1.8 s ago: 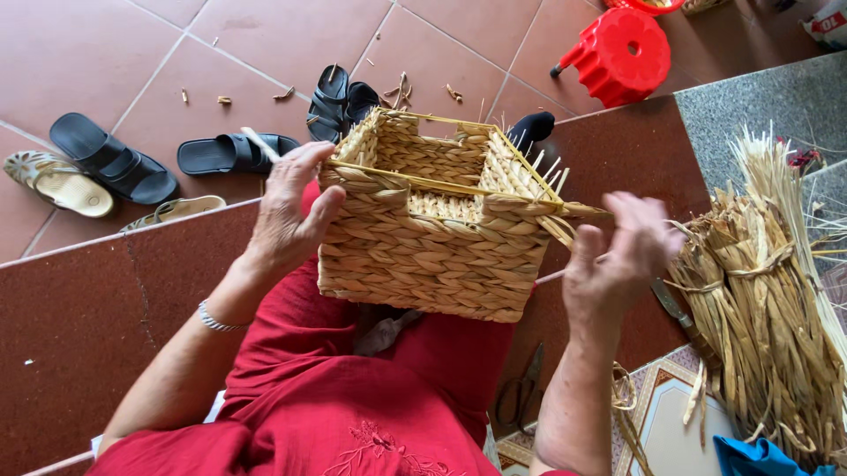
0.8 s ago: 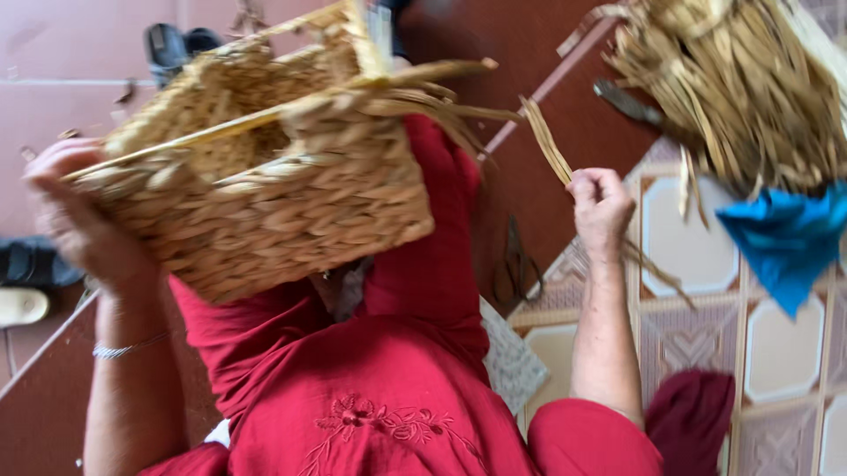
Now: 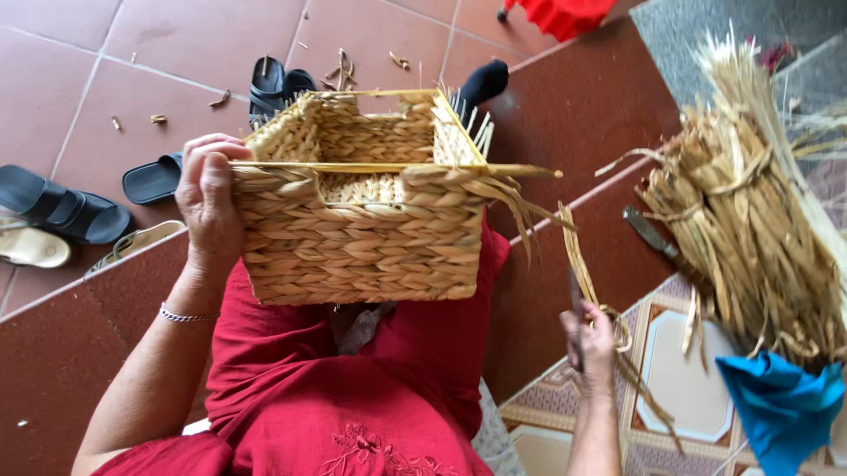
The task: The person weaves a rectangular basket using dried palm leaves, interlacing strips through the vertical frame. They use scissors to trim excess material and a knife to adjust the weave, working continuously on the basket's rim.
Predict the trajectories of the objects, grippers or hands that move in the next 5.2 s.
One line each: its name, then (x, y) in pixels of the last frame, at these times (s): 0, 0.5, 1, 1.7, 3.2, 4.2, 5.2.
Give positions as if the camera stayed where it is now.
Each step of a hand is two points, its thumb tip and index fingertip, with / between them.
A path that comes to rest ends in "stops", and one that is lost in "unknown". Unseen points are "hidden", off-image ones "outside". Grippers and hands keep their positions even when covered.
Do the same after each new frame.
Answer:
rectangular woven basket: (364, 205) (379, 208) (379, 206) (384, 205) (385, 184) (397, 180) (349, 197)
dark metal scissors: (577, 324) (535, 204) (531, 196) (638, 173) (546, 351) stops
left hand: (216, 156)/(243, 160) (242, 163)/(268, 160) (247, 163)/(270, 159) (252, 164)/(274, 159) (389, 243)/(400, 198) (374, 242)/(386, 203) (249, 203)/(229, 162)
right hand: (565, 312)/(578, 298) (527, 233)/(537, 166) (530, 224)/(526, 168) (626, 198)/(635, 155) (421, 234)/(412, 210) (409, 231)/(398, 206) (457, 263)/(476, 236)

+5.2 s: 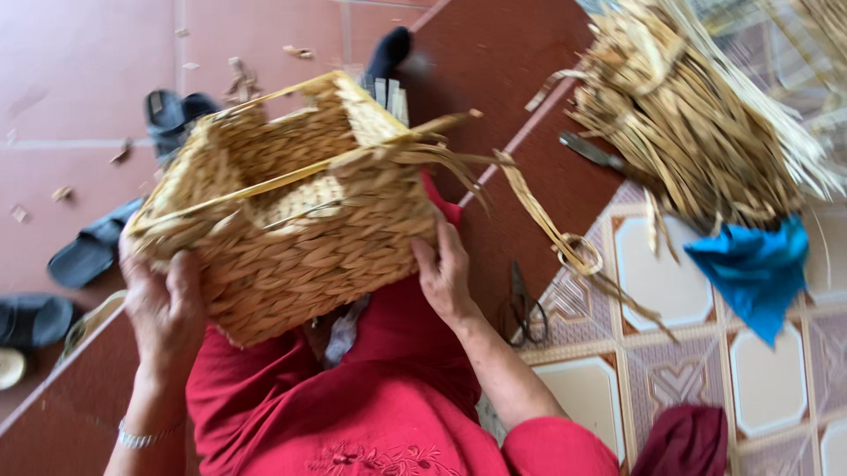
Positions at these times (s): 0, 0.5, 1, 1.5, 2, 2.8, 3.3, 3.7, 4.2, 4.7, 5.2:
rectangular woven basket: (285, 212) (305, 216) (283, 203) (339, 202) stops
dark metal scissors: (521, 307) (521, 307) (521, 307) (521, 307) (521, 307) (533, 347) (531, 350) (518, 340) (558, 358) (529, 343) (526, 340)
wide dried leaf strip: (532, 205) (532, 205) (509, 194) (551, 204) (450, 263) (464, 256) (461, 258) (447, 267) (492, 271) (467, 264) (461, 265)
knotted dried leaf strands: (580, 255) (580, 255) (566, 260) (580, 284) (556, 299) (569, 312) stops
left hand: (182, 253)/(145, 219) (189, 294)/(143, 257) (146, 267)/(90, 248) (394, 336)/(407, 317) (458, 256)/(469, 254) (461, 253)/(476, 248) (447, 252)/(463, 251) (439, 261)/(453, 259) (475, 258)/(490, 261) (452, 254)/(466, 258) (444, 254)/(457, 260)
right hand: (416, 240)/(427, 207) (430, 208)/(434, 182) (514, 215)/(519, 210) (563, 240)/(557, 237) (510, 301)/(516, 299) (524, 362)/(507, 315) (531, 356)/(495, 318) (525, 334)/(491, 313) (568, 367)/(538, 325) (551, 345)/(504, 316) (542, 334)/(503, 321)

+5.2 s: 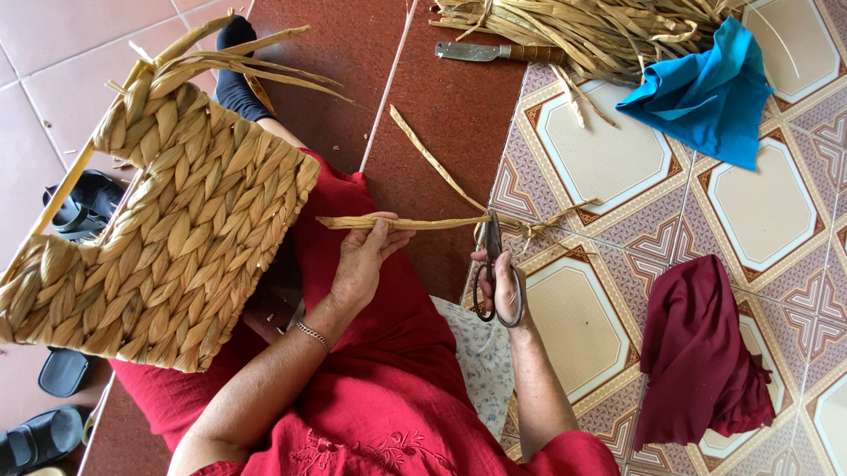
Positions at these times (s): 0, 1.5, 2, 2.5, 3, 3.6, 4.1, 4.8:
dark metal scissors: (494, 267) (448, 275) stops
wide dried leaf strip: (397, 223) (346, 218) (366, 256) (347, 241) (346, 240) (339, 226) (173, 248) (369, 202)
thin split leaf strip: hidden hidden hidden hidden hidden hidden (491, 157) (464, 188)
left hand: (380, 219)/(398, 219) (348, 223)/(340, 218) (333, 220)/(340, 220) (331, 224)/(327, 214) (331, 224)/(328, 216) (339, 225)/(319, 220) (140, 261)/(144, 250) (262, 286)/(221, 275)
right hand: (510, 254)/(475, 256) (355, 213)/(352, 213) (366, 210)/(358, 214) (365, 213)/(360, 212) (356, 214)/(346, 209) (352, 225)/(347, 225) (512, 139)/(511, 141) (364, 110)/(340, 118)

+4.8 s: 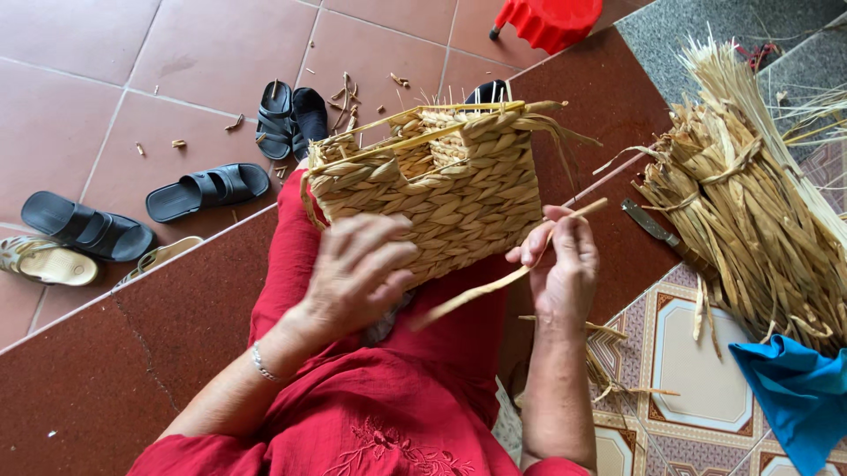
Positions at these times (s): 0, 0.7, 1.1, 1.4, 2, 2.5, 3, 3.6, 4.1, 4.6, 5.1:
rectangular woven basket: (426, 185) (421, 200) (419, 213) (414, 205) (412, 205) (413, 205) (412, 202) (416, 201) (421, 204) (418, 201) (416, 198)
wide dried leaf strip: (516, 274) (496, 211) (486, 213) (477, 219) (482, 193) (474, 199) (489, 202) (509, 213) (546, 271) (497, 222) (483, 198)
left hand: (404, 270)/(398, 243) (349, 230)/(325, 196) (436, 166)/(425, 135) (458, 186)/(438, 178) (465, 183)/(456, 193) (464, 180)/(460, 196) (474, 189)/(483, 193) (455, 190)/(451, 195) (458, 203)/(472, 204) (467, 203)/(473, 215) (471, 217)/(477, 200)
right hand: (571, 215)/(549, 206) (501, 220)/(502, 217) (493, 226)/(493, 213) (490, 233)/(489, 217) (488, 219)/(487, 196) (473, 217)/(473, 188) (498, 210)/(501, 200) (519, 224)/(527, 211) (566, 285)/(555, 265) (518, 237)/(525, 246) (484, 195)/(498, 206)

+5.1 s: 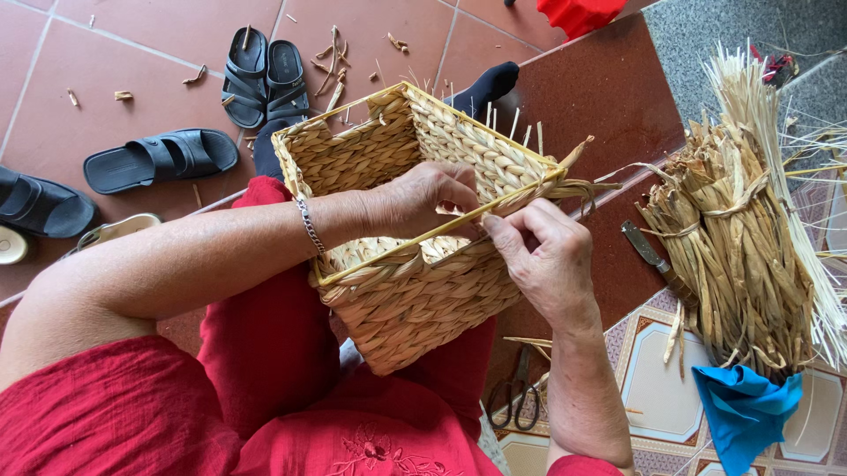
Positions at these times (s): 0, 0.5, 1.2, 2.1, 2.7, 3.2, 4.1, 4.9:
wide dried leaf strip: (487, 222) (500, 246) (499, 246) (499, 245) (500, 247) (498, 240) (483, 275) (457, 296)
left hand: (471, 238)/(480, 220) (470, 225)/(478, 231) (475, 239)/(488, 231) (480, 242)/(479, 237) (475, 245)/(480, 241) (470, 248)/(481, 245) (458, 284)/(467, 218) (448, 260)/(456, 246)
right hand: (490, 223)/(503, 234) (495, 264)/(499, 247) (508, 264)/(505, 246) (491, 259)/(502, 242) (489, 263)/(502, 247) (486, 259)/(491, 254) (512, 276)/(494, 284) (454, 334)/(452, 352)

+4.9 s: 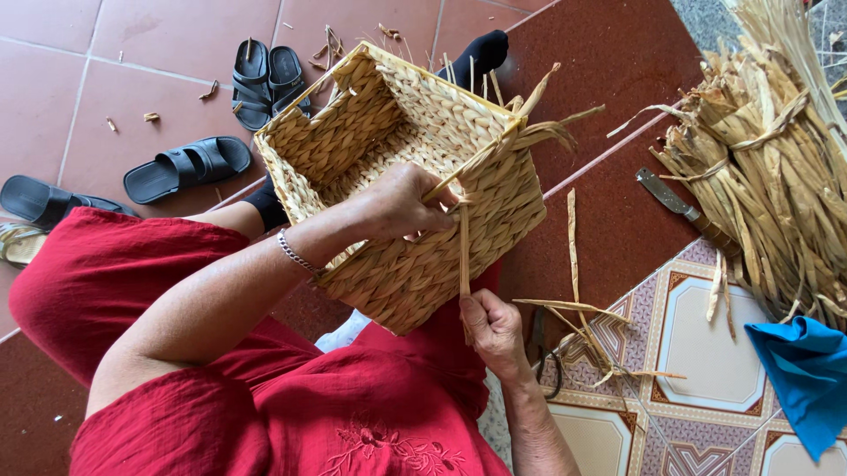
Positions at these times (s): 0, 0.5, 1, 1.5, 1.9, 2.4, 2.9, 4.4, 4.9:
wide dried leaf strip: (464, 264) (465, 266) (447, 255) (449, 194) (463, 196) (424, 164) (439, 178) (451, 197) (452, 200)
left hand: (447, 225)/(455, 212) (451, 223)/(462, 209) (452, 200)/(436, 202) (416, 196)/(435, 202) (455, 200)/(466, 189) (411, 153)/(381, 91) (417, 166)/(409, 170) (452, 223)/(460, 217) (456, 223)/(463, 211)
right hand: (464, 302)/(466, 322) (463, 316)/(460, 329) (460, 298)/(459, 288) (451, 234)/(462, 201) (446, 235)/(468, 203) (467, 244)/(466, 223) (486, 245)/(466, 226) (465, 236)/(479, 230) (468, 236)/(476, 229)

